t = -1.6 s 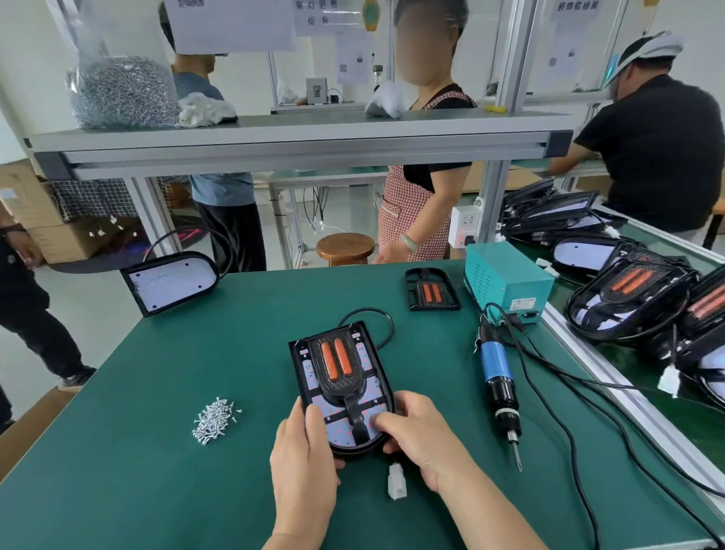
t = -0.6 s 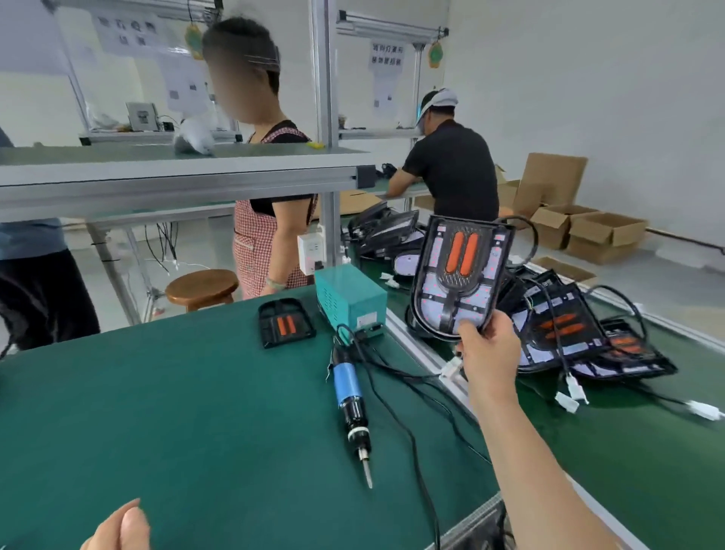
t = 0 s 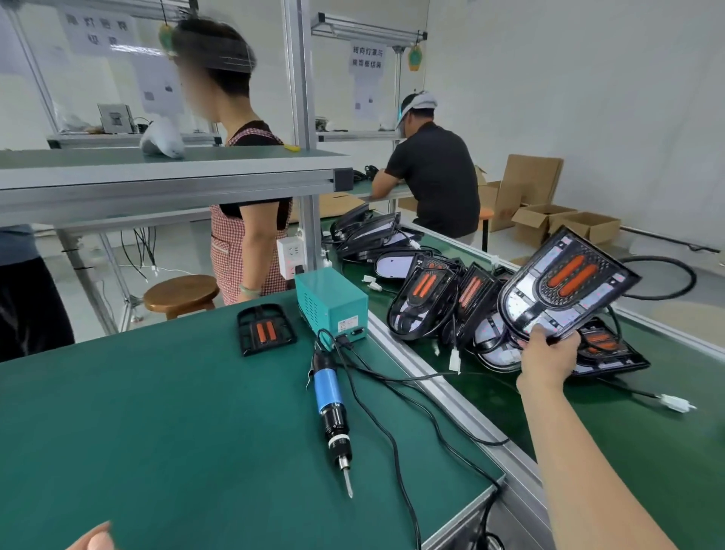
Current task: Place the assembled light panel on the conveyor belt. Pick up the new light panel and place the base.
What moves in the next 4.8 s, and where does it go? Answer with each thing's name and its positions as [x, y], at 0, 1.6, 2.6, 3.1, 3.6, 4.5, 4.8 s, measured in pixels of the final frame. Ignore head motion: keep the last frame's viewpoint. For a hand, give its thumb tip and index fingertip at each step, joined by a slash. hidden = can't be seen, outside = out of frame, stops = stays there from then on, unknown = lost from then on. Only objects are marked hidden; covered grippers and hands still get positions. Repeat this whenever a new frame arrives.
white LED panel in black housing with cable: outside outside outside hidden hidden [188, 492] [199, 470]

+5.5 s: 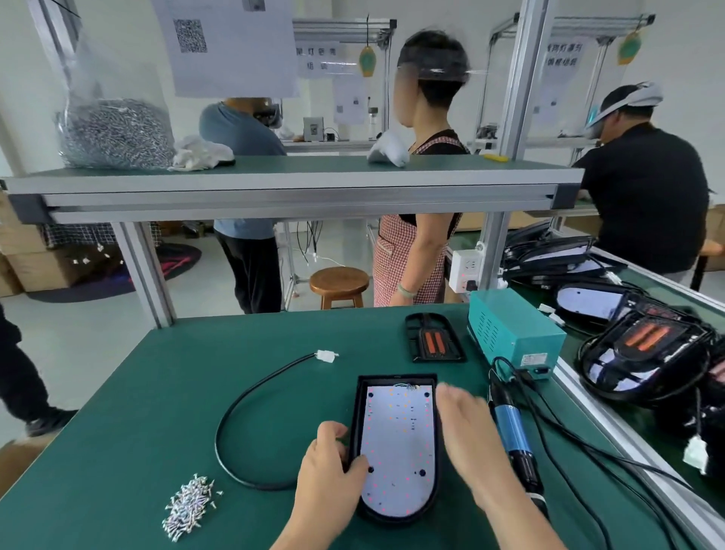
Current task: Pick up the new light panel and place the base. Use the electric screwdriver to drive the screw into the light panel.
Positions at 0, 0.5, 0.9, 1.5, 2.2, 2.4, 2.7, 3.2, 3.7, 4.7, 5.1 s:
white LED panel in black housing with cable: [397, 446] [393, 447] [394, 451] [398, 453] [404, 494] [405, 486] [415, 481] [419, 478] [402, 487] stops
black base cover with orange strips: [434, 338] [436, 326] [443, 331] [420, 348] [407, 463] [406, 461] [413, 460] [417, 462] [401, 472] stops
blue and black electric screwdriver: [512, 435] [512, 435] [512, 435] [512, 435] [512, 435] [512, 435] [512, 435] [512, 435] [509, 420] [512, 406] [526, 371]
small silver screw: hidden hidden hidden hidden hidden hidden hidden hidden hidden [342, 450] [383, 459]
left hand: [362, 453]/[347, 430] [351, 446]/[351, 409] [351, 450]/[353, 416] [351, 430]/[367, 448] [357, 439]/[343, 487] [374, 455]/[367, 477] [381, 464]/[379, 453] [214, 464]/[220, 453] [183, 490]/[187, 494] [335, 466]/[334, 449] [381, 476]/[382, 446]
right hand: [437, 386]/[442, 411] [425, 351]/[414, 347] [431, 357]/[436, 349] [459, 334]/[472, 347] [449, 408]/[445, 414] [449, 417]/[441, 401] [450, 420]/[421, 393] [446, 409]/[411, 392] [485, 405]/[506, 406] [523, 367]/[491, 381] [518, 340]/[507, 344]

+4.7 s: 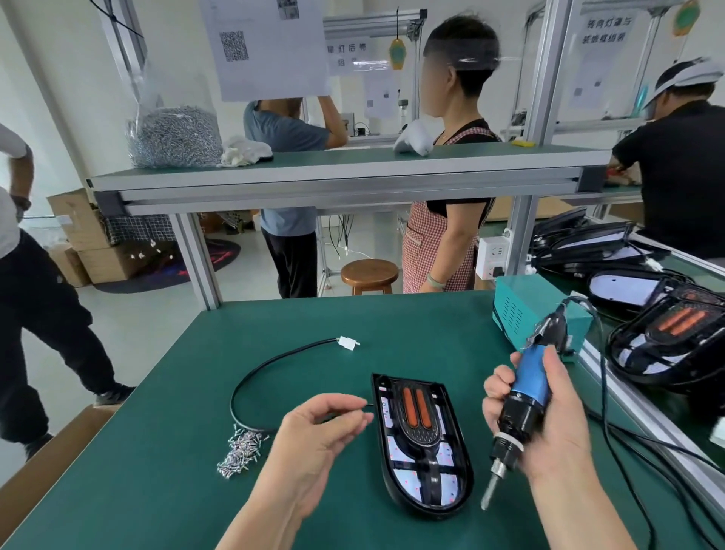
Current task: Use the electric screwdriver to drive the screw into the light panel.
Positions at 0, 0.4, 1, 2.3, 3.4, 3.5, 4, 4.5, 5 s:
blue and black electric screwdriver: [531, 382] [544, 346] [533, 324] [548, 330] [481, 301] [479, 303] [466, 303] [549, 324] [545, 380]
small silver screw: [368, 409] [404, 416] [415, 414] [422, 402] [441, 393] [441, 394] [440, 396] hidden hidden
left hand: [362, 423]/[361, 408] [402, 430]/[403, 407] [412, 428]/[413, 399] [394, 419]/[386, 385] [420, 430]/[401, 412] [420, 431]/[403, 413] [420, 429]/[403, 413] [430, 416]/[410, 406] [214, 425]/[222, 424]
right hand: [539, 342]/[508, 355] [531, 313]/[522, 318] [517, 290]/[522, 299] [536, 297]/[544, 307] [456, 288]/[465, 297] [453, 291]/[463, 298] [439, 299]/[447, 300] [530, 296]/[542, 304] [537, 352]/[531, 359]

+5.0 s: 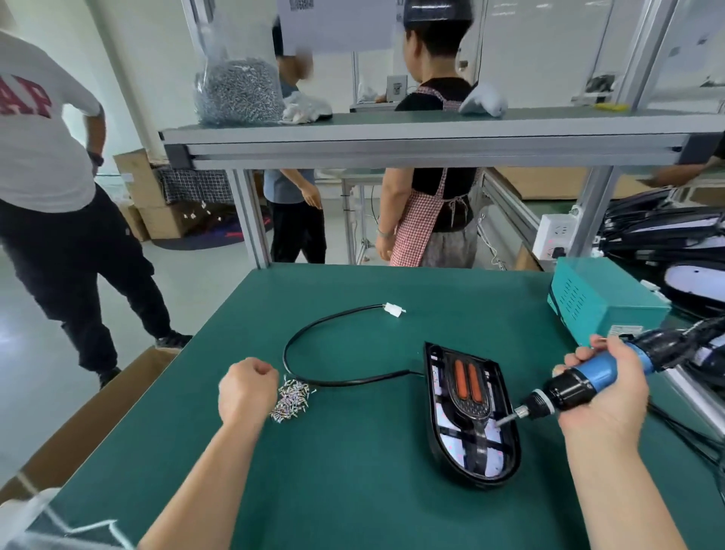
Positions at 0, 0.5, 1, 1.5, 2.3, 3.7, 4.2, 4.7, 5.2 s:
blue and black electric screwdriver: [609, 367] [622, 358] [618, 335] [635, 333] [650, 355] [585, 341] [576, 340] [577, 349] [626, 330]
small silver screw: hidden hidden [438, 388] [476, 396] [487, 396] hidden hidden hidden hidden
left hand: [265, 372]/[272, 373] [268, 380]/[267, 381] [434, 390]/[431, 388] [466, 395]/[476, 394] [475, 397]/[490, 395] [479, 410]/[437, 403] [481, 410]/[442, 401] [487, 414]/[443, 405] [342, 381]/[344, 386]
right hand: [605, 336]/[597, 344] [620, 323]/[610, 332] [614, 295]/[611, 309] [624, 290]/[622, 299] [638, 314]/[639, 326] [551, 316]/[558, 320] [538, 324]/[549, 332] [542, 330]/[549, 320] [602, 297]/[608, 295]

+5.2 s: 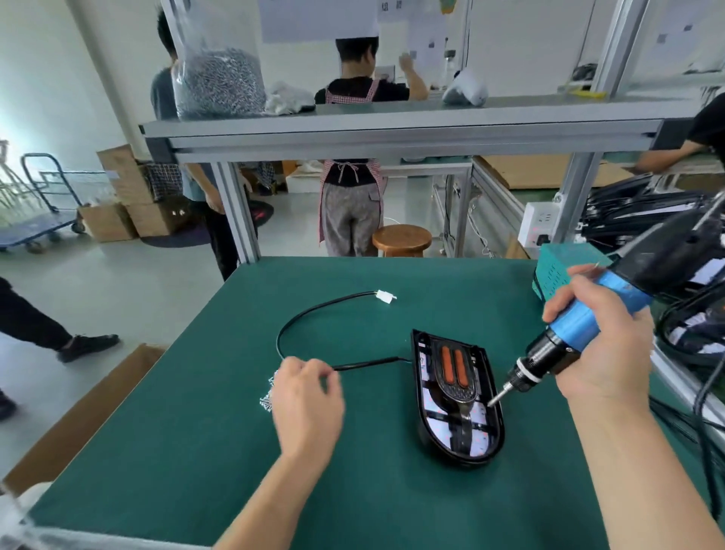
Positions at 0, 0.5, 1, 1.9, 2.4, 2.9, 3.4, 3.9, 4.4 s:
blue and black electric screwdriver: [597, 310] [607, 324] [579, 315] [593, 322] [592, 328] [586, 295] [495, 251] [482, 256] [466, 253]
small silver screw: hidden hidden [429, 395] [449, 397] [446, 392] [449, 364] [427, 340] [423, 343] [421, 343]
left hand: [330, 370]/[332, 375] [297, 368]/[306, 368] [431, 409]/[425, 399] [453, 412]/[442, 398] [441, 402]/[449, 388] [420, 371]/[399, 349] [454, 372]/[436, 379] stops
right hand: [575, 278]/[580, 277] [588, 289]/[594, 285] [562, 279]/[573, 285] [576, 285]/[586, 292] [577, 292]/[586, 296] [570, 264]/[579, 271] [473, 236]/[484, 241] [459, 242]/[469, 246] [439, 241]/[447, 240]

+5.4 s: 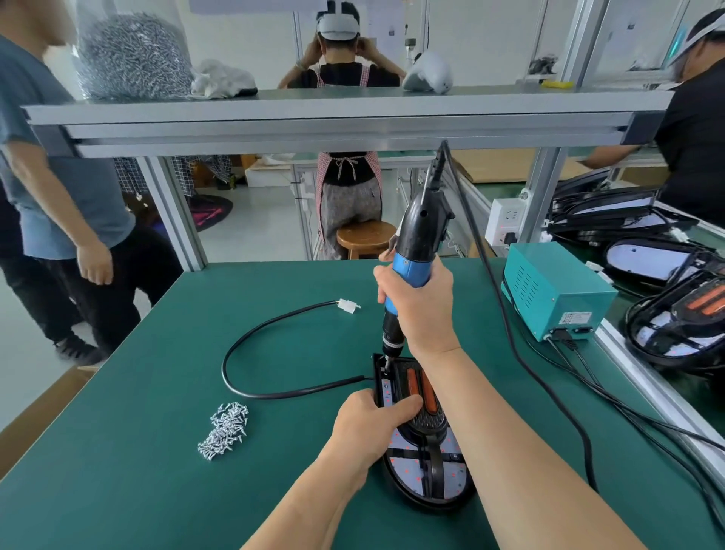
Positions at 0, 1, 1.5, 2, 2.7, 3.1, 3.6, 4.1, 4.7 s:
blue and black electric screwdriver: [411, 270] [546, 297] [557, 312] [553, 327] [561, 342] [547, 331] [502, 327] [471, 332] [451, 335]
small silver screw: hidden hidden hidden [384, 434] [395, 432] [404, 434] [414, 449] [408, 456] hidden
left hand: [422, 399]/[406, 411] [239, 424]/[236, 428] [223, 410]/[228, 420] [383, 444]/[379, 430] [387, 439]/[387, 435] [406, 453]/[365, 408] [450, 461]/[389, 460] stops
right hand: [378, 269]/[392, 270] [519, 262]/[530, 262] [530, 272]/[544, 272] [524, 285]/[533, 290] [537, 300]/[549, 310] [520, 293]/[534, 300] [462, 308]/[475, 308] [433, 315]/[441, 304] [414, 329]/[427, 329]

